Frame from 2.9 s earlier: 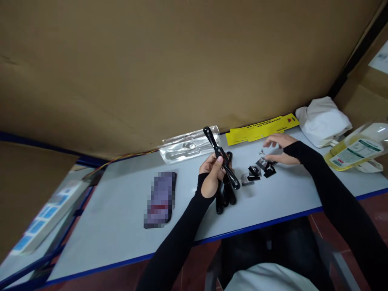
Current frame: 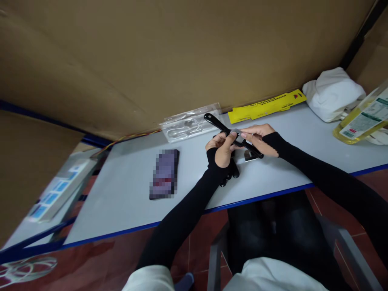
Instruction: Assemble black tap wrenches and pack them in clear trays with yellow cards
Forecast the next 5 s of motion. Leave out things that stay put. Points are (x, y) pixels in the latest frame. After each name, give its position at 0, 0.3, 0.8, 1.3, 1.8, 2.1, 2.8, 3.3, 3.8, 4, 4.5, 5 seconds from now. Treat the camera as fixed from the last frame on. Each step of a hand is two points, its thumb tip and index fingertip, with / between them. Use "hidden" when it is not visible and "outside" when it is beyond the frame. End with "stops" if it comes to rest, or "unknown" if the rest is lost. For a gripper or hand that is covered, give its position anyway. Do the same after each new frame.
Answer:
black two-handled wrench body: (235, 138) (230, 137) (234, 139) (235, 141) (235, 142) (240, 143) (242, 143) (236, 140) (229, 136) (231, 137) (237, 138) (238, 139)
flat silver metal blade: (237, 134) (233, 135) (237, 138) (238, 140) (239, 140) (243, 142) (245, 141) (238, 138) (232, 134) (233, 135) hidden hidden
small black cap plate: hidden hidden hidden hidden hidden (266, 138) (253, 125) (251, 126) (249, 127) (248, 127) (240, 138) (242, 140)
left hand: (241, 130)/(232, 139) (233, 129)/(225, 137) (237, 133)/(230, 139) (237, 134)/(232, 138) (238, 135)/(232, 139) (241, 136)/(234, 142) (244, 136)/(240, 141) (236, 132)/(232, 135) (229, 130)/(226, 132) (230, 131)/(228, 134) (234, 129)/(238, 135) (241, 133)/(238, 132)
right hand: (241, 134)/(237, 137) (259, 132)/(256, 130) (256, 140)/(255, 140) (274, 134)/(270, 128) (277, 141)/(273, 141) (264, 134)/(265, 132) (253, 126)/(248, 127) (254, 135)/(250, 134) unknown

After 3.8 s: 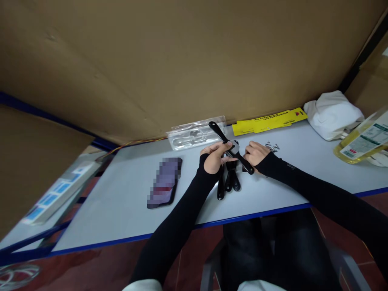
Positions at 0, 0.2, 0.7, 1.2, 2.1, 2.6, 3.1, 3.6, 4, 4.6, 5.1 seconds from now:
black two-handled wrench body: (232, 149) (234, 150) (239, 151) (241, 152) (240, 153) (240, 154) (240, 154) (240, 155) (236, 154) (240, 156) (239, 156)
small black cap plate: (251, 141) (251, 141) (242, 151) (245, 153) (242, 154) stops
left hand: (232, 143)/(229, 145) (234, 144)/(231, 146) (238, 143)/(241, 148) (244, 147)/(241, 145) stops

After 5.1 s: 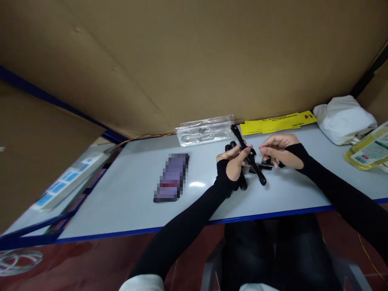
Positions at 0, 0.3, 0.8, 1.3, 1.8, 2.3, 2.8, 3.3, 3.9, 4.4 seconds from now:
black two-handled wrench body: (249, 156) (249, 155) (252, 158) (253, 158) (256, 161) (253, 160) (252, 158) (251, 159) (251, 158) (253, 161)
small silver screw: (261, 151) (253, 151) (254, 154) hidden hidden hidden (254, 156) stops
left hand: (252, 147)/(248, 143) (254, 148)/(249, 144) (255, 149)/(252, 148) (255, 150)/(252, 147) (260, 154)/(256, 150) (254, 150)/(252, 148) (254, 150)/(252, 147) (254, 150)/(251, 147) (252, 150)/(251, 147) (256, 153)/(254, 150)
right hand: (257, 153)/(259, 152) (252, 156)/(256, 157) (252, 154)/(261, 162) (256, 159)/(258, 162) (257, 160)/(263, 160) (250, 159)/(263, 160) (255, 161)/(255, 156) (253, 160)/(264, 161) (260, 158)/(251, 154) (255, 162)/(264, 163)

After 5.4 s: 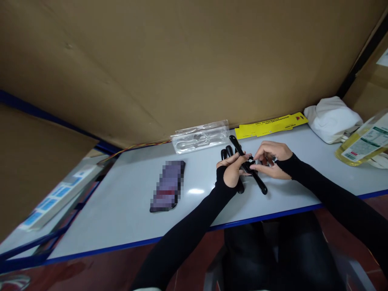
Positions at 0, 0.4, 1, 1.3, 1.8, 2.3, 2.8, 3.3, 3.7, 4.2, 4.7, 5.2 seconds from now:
right hand: (250, 169)/(255, 161) (250, 170)/(252, 163) (251, 165)/(253, 158) (250, 166)/(255, 164) (251, 171)/(256, 169) (251, 169)/(258, 167) (251, 171)/(254, 166) (251, 170)/(260, 169) (249, 168)/(256, 164) (250, 167)/(260, 166) (251, 168)/(254, 166) (251, 165)/(248, 165)

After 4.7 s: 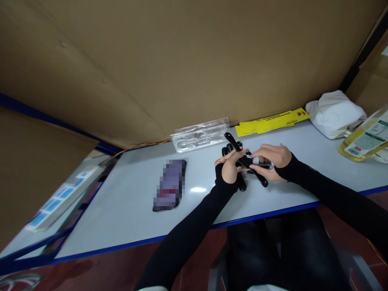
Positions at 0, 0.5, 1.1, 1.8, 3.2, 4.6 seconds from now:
black two-handled wrench body: (246, 160) (247, 160) (247, 160) (247, 160) (250, 156) (262, 145)
clear plastic tray: (201, 136) (201, 136) (201, 136) (201, 136) (201, 136) (158, 121)
left hand: (246, 151)/(244, 149) (247, 151)/(245, 149) (248, 151)/(245, 148) (247, 151)/(245, 149) (251, 150)/(248, 147) (186, 119)/(184, 121)
right hand: (253, 165)/(256, 163) (253, 162)/(250, 163) (254, 166)/(250, 162) (253, 168)/(250, 165) (253, 156)/(254, 156) (261, 137)/(261, 141)

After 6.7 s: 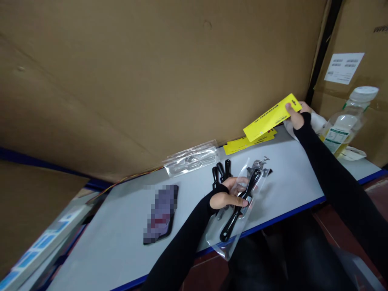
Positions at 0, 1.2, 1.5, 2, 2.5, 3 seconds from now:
clear plastic tray: (236, 209) (238, 202) (230, 189) (207, 165) stops
yellow printed card: (272, 118) (239, 184) (233, 188) (214, 165) (204, 163) (197, 161)
left hand: (250, 205)/(254, 188) (235, 165)/(245, 168) (237, 171)/(240, 170) (216, 158)/(209, 157) (225, 162)/(214, 154) (224, 164)/(211, 156)
right hand: (286, 100)/(286, 104) (242, 148)/(245, 148) (237, 152)/(239, 146) (235, 156)/(237, 152) (238, 164)/(234, 155) (238, 177)/(232, 158)

